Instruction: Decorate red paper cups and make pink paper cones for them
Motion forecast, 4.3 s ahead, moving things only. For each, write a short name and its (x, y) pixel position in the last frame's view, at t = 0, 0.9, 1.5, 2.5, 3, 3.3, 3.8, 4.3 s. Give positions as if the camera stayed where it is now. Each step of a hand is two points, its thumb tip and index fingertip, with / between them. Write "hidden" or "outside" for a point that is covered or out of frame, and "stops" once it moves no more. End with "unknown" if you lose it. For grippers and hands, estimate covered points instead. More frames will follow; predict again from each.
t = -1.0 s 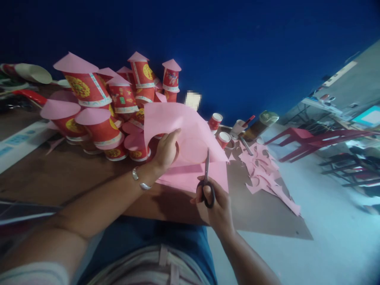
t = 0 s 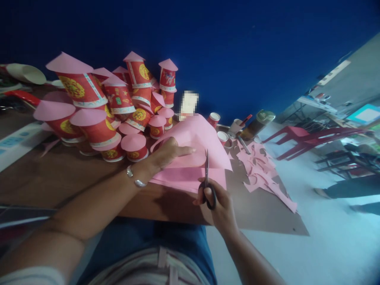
black-handled scissors: (207, 182) (207, 183) (209, 184) (211, 188) stops
pink paper sheet with round cutouts: (196, 142) (194, 145) (194, 147) (196, 153) (196, 154) (199, 157) (205, 162) (206, 162)
left hand: (198, 150)/(185, 154) (196, 150)/(174, 152) (197, 154)/(173, 151) (194, 163)/(183, 158) (198, 164)/(189, 163) unknown
right hand: (206, 186)/(198, 182) (206, 188)/(199, 186) (208, 190)/(201, 186) (212, 193)/(204, 191) (217, 195)/(207, 195) (217, 196)/(208, 200) (215, 196)/(204, 194) (215, 196)/(204, 195)

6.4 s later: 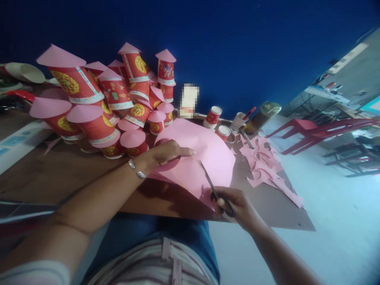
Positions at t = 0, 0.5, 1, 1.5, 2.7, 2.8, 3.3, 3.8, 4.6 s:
black-handled scissors: (213, 189) (214, 191) (211, 192) (211, 192) (220, 182) (220, 180) (209, 173) (210, 173) (197, 187)
pink paper sheet with round cutouts: (197, 161) (197, 163) (196, 164) (195, 165) (192, 168) (191, 169) (196, 167) (194, 168) (193, 167)
left hand: (195, 153)/(175, 154) (195, 156)/(186, 161) (193, 160)/(182, 161) (198, 159)/(177, 159) (184, 158)/(166, 158) (183, 158)/(166, 156) (170, 130)/(177, 139) (187, 178)/(181, 171) (181, 160)/(177, 155)
right hand: (216, 199)/(214, 207) (217, 200)/(210, 205) (216, 201)/(214, 210) (215, 200)/(215, 210) (227, 191)/(220, 184) (226, 189)/(219, 181) (212, 180)/(206, 172) (211, 180)/(206, 173) (199, 190)/(190, 194)

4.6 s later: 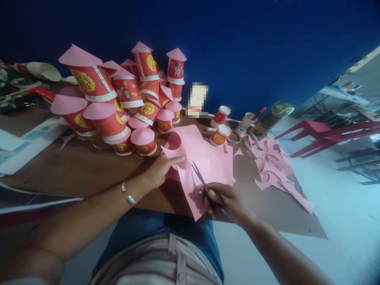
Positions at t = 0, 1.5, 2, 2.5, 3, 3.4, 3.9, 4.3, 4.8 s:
black-handled scissors: (205, 187) (203, 179) (203, 179) (203, 179) (205, 180) stops
right hand: (207, 190)/(198, 193) (203, 184)/(201, 192) (205, 183)/(201, 192) (205, 183)/(202, 193) (206, 184)/(203, 193) (206, 186)/(199, 187) (207, 186)/(199, 185) (206, 187)/(199, 182) (206, 184)/(198, 181)

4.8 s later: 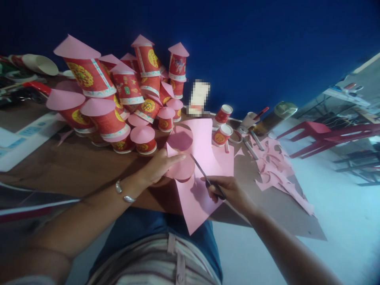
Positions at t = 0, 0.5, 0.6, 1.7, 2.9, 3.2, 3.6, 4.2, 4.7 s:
black-handled scissors: (208, 180) (208, 177) (208, 175) (203, 165) (202, 166) stops
left hand: (189, 154)/(189, 147) (189, 152)/(189, 149) (190, 151)/(190, 149) (191, 142)/(188, 137) unknown
right hand: (207, 185)/(199, 181) (207, 181)/(200, 179) (207, 179)/(200, 177) (202, 168)/(194, 166) (201, 170)/(194, 166) (201, 171)/(195, 167) (202, 171)/(195, 169) stops

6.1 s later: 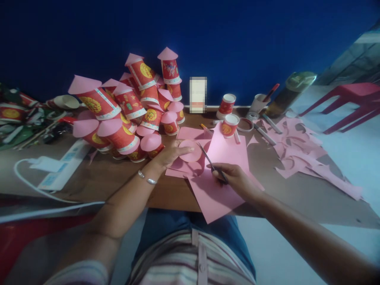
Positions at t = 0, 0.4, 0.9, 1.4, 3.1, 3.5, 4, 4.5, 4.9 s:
black-handled scissors: (212, 166) (213, 167) (212, 167) (212, 168) (212, 169) (211, 169) (222, 163) (223, 168) (238, 161)
left hand: (196, 150)/(197, 147) (196, 147)/(197, 145) (197, 150)/(198, 147) (198, 150)/(200, 147) (197, 151)/(197, 150) (198, 151)/(196, 150) (188, 139)/(187, 141) (190, 138)/(185, 144) (194, 140)/(188, 147)
right hand: (211, 171)/(206, 171) (212, 170)/(207, 172) (211, 172)/(206, 172) (211, 172)/(205, 171) (210, 173)/(205, 172) (211, 173)/(207, 175) (226, 171)/(218, 162) (235, 173)/(227, 167) (239, 170)/(240, 161)

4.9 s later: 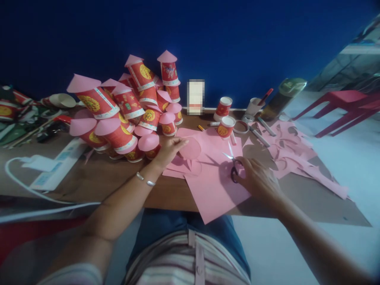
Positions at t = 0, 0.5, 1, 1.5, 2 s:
black-handled scissors: (233, 162) (230, 162) (230, 163) (230, 164) (241, 159)
pink paper sheet with round cutouts: (215, 174) (215, 174) (215, 173) (215, 172) (212, 155)
pink paper circle: (189, 148) (186, 146) (193, 145) (199, 145) (187, 151)
right hand: (235, 171)/(236, 162) (236, 168)/(233, 163) (238, 169)/(233, 164) (240, 170)/(233, 163) (246, 166)/(241, 156)

